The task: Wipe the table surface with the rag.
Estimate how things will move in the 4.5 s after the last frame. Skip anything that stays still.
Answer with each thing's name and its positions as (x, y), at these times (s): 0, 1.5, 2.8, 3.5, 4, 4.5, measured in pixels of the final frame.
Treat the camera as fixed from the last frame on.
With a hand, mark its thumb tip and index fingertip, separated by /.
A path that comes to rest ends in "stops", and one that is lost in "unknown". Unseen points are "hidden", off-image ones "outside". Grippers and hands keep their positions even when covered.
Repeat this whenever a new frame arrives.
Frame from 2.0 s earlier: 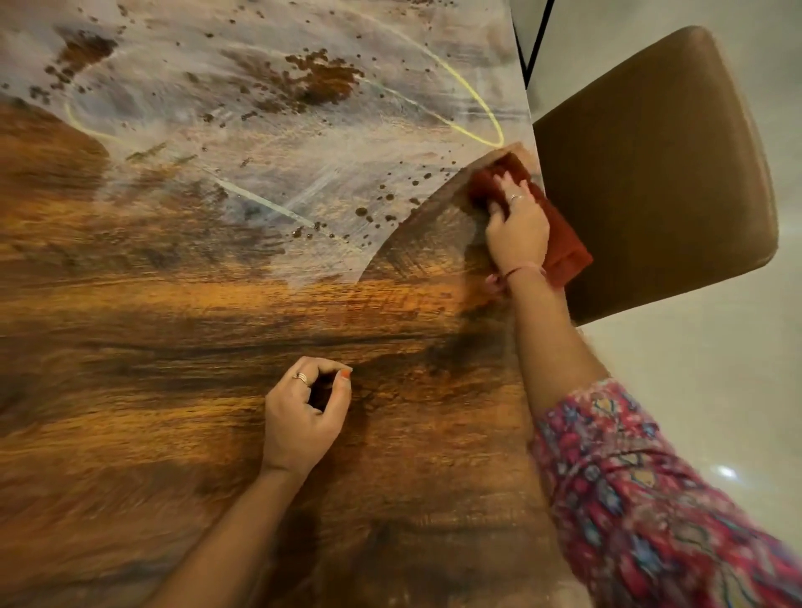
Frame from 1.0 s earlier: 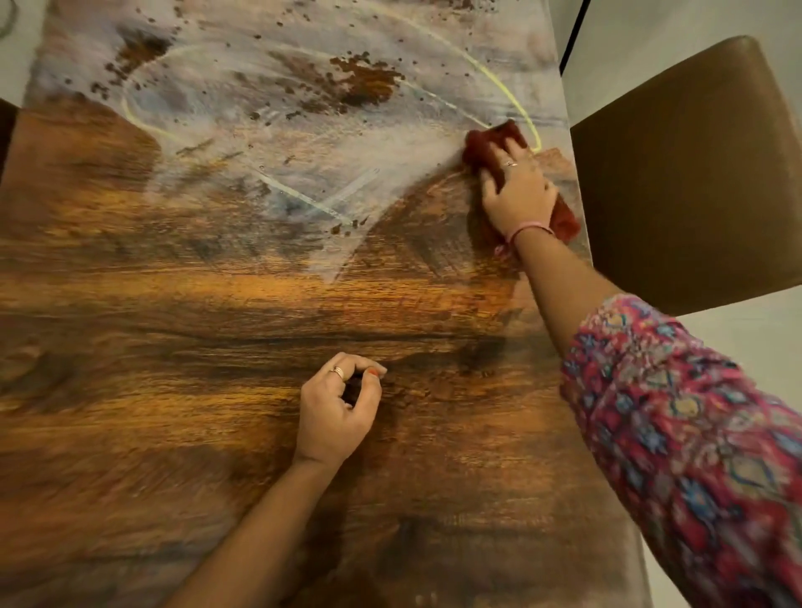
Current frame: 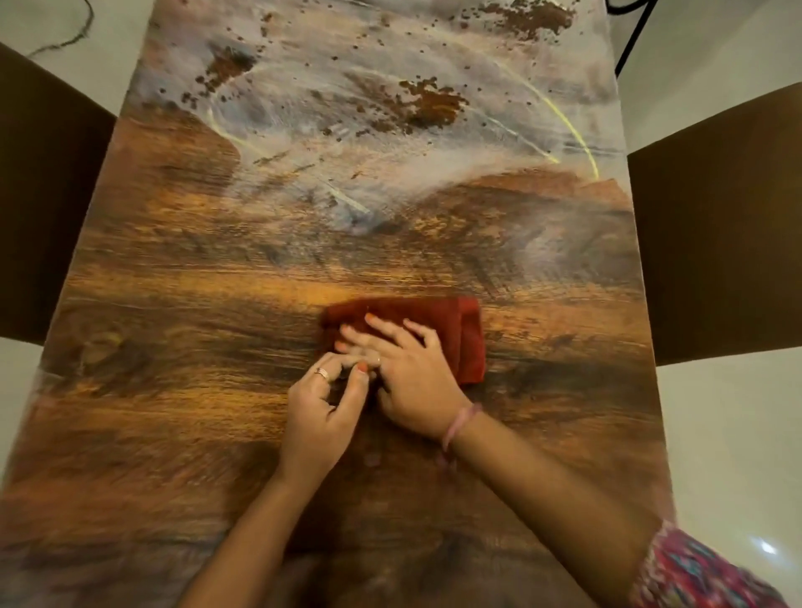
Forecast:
red cleaning rag: (407, 336) (258, 229) (444, 359) (313, 436) (99, 344) (67, 387)
left hand: (362, 364)/(377, 360) (145, 373)/(163, 365) outside/(16, 467) outside outside outside
right hand: (371, 378)/(338, 342) (232, 227)/(234, 185) (409, 347)/(415, 313) (276, 419)/(282, 373) (70, 338)/(64, 287) (55, 378)/(38, 323)

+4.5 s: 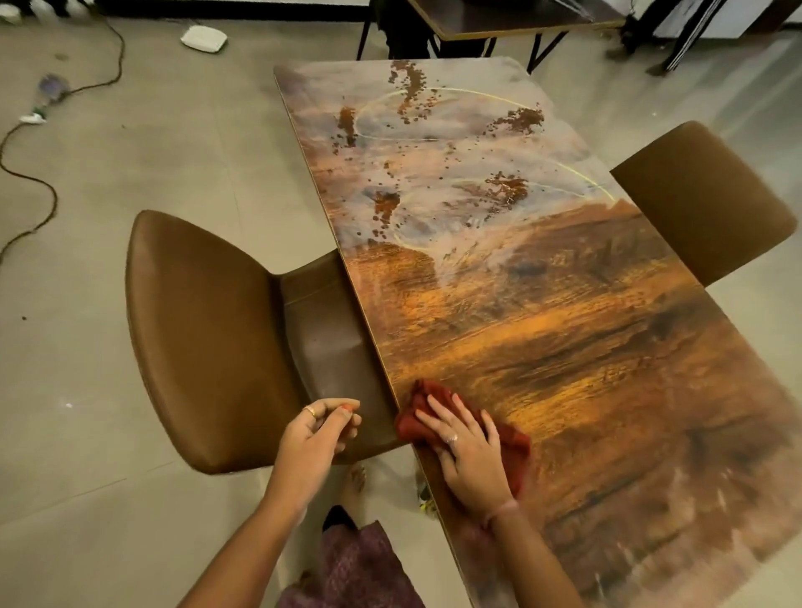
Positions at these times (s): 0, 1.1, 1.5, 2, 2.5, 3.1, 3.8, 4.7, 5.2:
red cleaning rag: (465, 440) (408, 224) (396, 289) (354, 186) (409, 196) (539, 228) (569, 231) (441, 207) (597, 237)
left hand: (345, 409)/(358, 405) (336, 259)/(348, 256) (312, 270)/(322, 271) (317, 241)/(328, 247) (346, 231)/(313, 216) (395, 261)/(328, 213) (388, 218)/(351, 204) (405, 254)/(407, 260) (409, 245)/(410, 257)
right hand: (438, 445)/(415, 411) (393, 229)/(379, 205) (374, 303)/(355, 275) (334, 187)/(321, 169) (392, 197)/(382, 177) (521, 227)/(522, 208) (550, 215)/(562, 209) (414, 206)/(415, 183) (583, 225)/(602, 225)

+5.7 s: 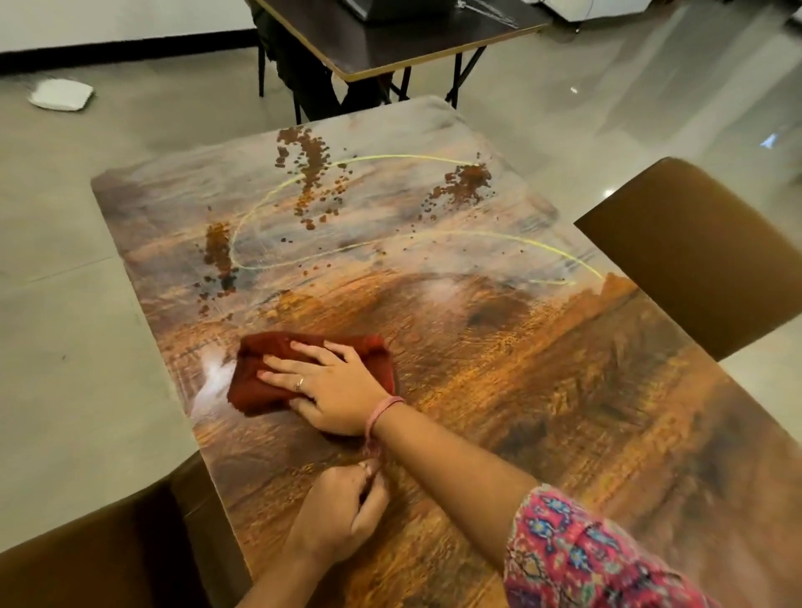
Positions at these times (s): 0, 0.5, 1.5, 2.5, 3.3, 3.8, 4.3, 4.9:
red cleaning rag: (312, 372) (632, 329) (332, 566) (233, 400) (210, 269) (277, 230) (305, 234) (430, 276)
left hand: (388, 474)/(370, 504) (375, 450)/(380, 475) outside outside (44, 266)/(42, 266) (86, 210)/(84, 211) (122, 195)/(123, 195) (260, 214)/(274, 226)
right hand: (289, 405)/(261, 379) (618, 322)/(631, 305) (286, 566)/(281, 512) (209, 360)/(253, 343) (197, 252)/(227, 228) (267, 213)/(294, 197) (299, 217)/(321, 200) (416, 270)/(432, 247)

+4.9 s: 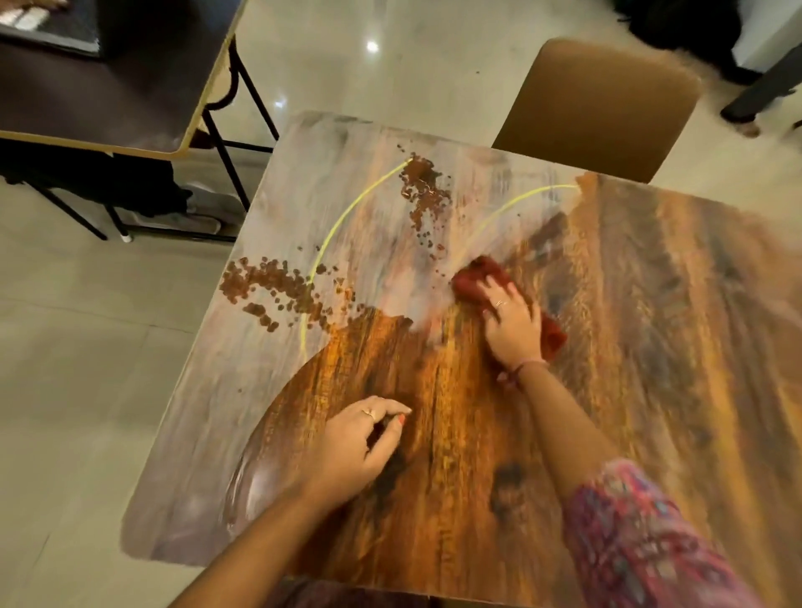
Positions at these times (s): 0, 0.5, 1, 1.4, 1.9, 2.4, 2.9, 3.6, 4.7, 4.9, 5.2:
red cleaning rag: (508, 307) (438, 331) (401, 340) (591, 230) (551, 208) (488, 245) (577, 192) (524, 172) (480, 228) (539, 191) (450, 249)
left hand: (402, 417)/(415, 410) (440, 451)/(410, 473) (476, 425)/(448, 437) (468, 350)/(443, 370) (467, 351)/(444, 360) (468, 354)/(446, 361) (470, 356)/(449, 361) (468, 357)/(448, 363) (472, 362)/(449, 364) stops
right hand: (490, 312)/(479, 280) (421, 349)/(396, 332) (387, 371)/(364, 359) (569, 218)/(583, 205) (530, 207)/(527, 189) (473, 263)/(456, 241) (556, 189)/(562, 166) (513, 176)/(495, 154) (458, 228)/(459, 213) (532, 178)/(533, 168) (438, 252)/(422, 238)

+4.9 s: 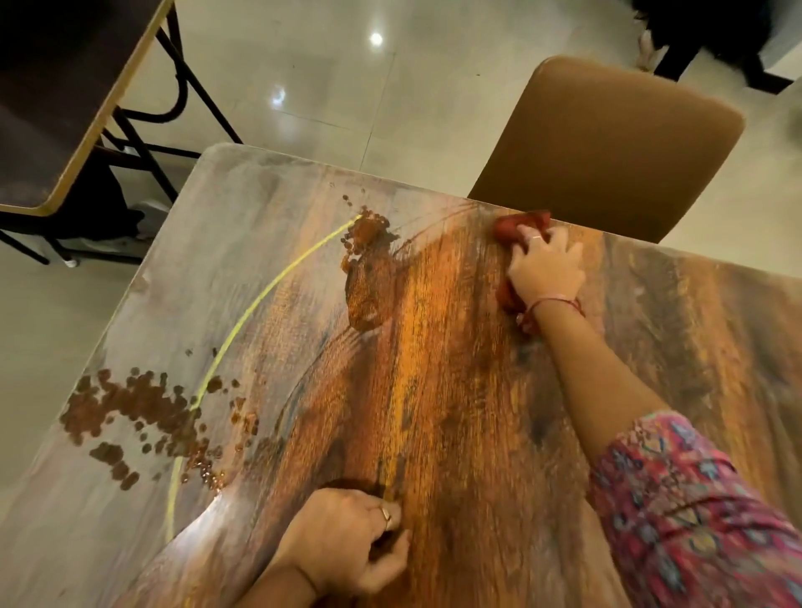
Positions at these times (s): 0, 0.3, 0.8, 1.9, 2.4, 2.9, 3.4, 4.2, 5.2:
red cleaning rag: (526, 259) (399, 351) (433, 256) (452, 229) (467, 243) (403, 220) (468, 320) (468, 303) (267, 499)
left hand: (407, 551)/(373, 550) (407, 550)/(374, 548) (407, 545)/(371, 549) (406, 548)/(370, 549) (407, 555)/(377, 550) (403, 539)/(368, 540) (404, 540)/(368, 541) (406, 540)/(373, 534) (66, 419)/(45, 467)
right hand: (518, 245)/(521, 228) (380, 358)/(362, 333) (420, 257)/(411, 225) (438, 207)/(445, 199) (461, 216)/(467, 197) (380, 200)/(380, 185) (445, 322)/(427, 295) (442, 289)/(449, 264) (236, 502)/(223, 462)

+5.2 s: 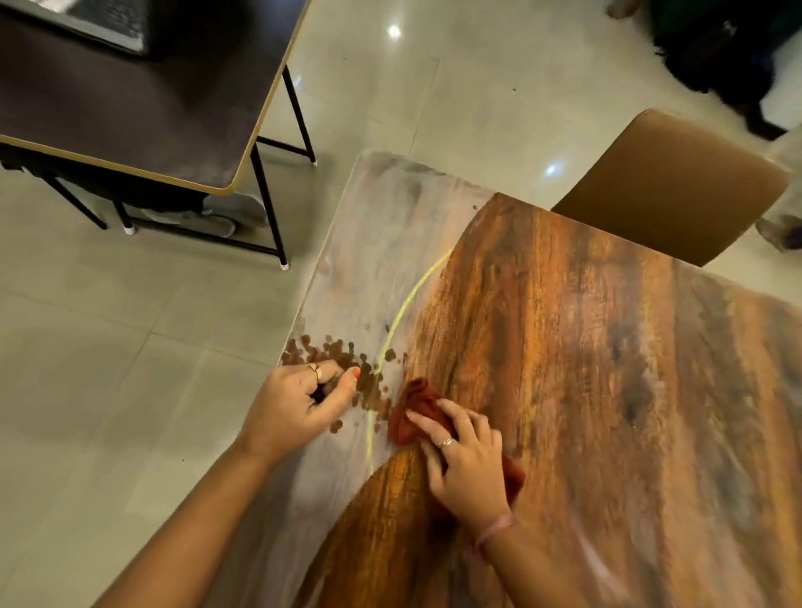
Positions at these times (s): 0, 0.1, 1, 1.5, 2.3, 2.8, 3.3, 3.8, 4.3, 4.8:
red cleaning rag: (451, 445) (450, 386) (456, 232) (407, 193) (393, 185) (383, 344) (402, 317) (430, 384) (447, 532) outside
left hand: (353, 368)/(327, 403) (343, 347)/(317, 381) (318, 244)/(324, 242) (315, 250)/(319, 244) (318, 247)/(322, 241) (314, 257)/(329, 253) (278, 324)/(299, 316) (261, 392)/(282, 383) (214, 521)/(236, 496) (188, 559)/(215, 547)
right hand: (424, 446)/(409, 415) (427, 386)/(416, 357) (436, 229)/(433, 207) (379, 186)/(383, 165) (372, 176)/(366, 153) (356, 345)/(343, 307) (375, 312)/(374, 277) (399, 369)/(401, 337) (419, 518)/(412, 475) outside/(367, 597)

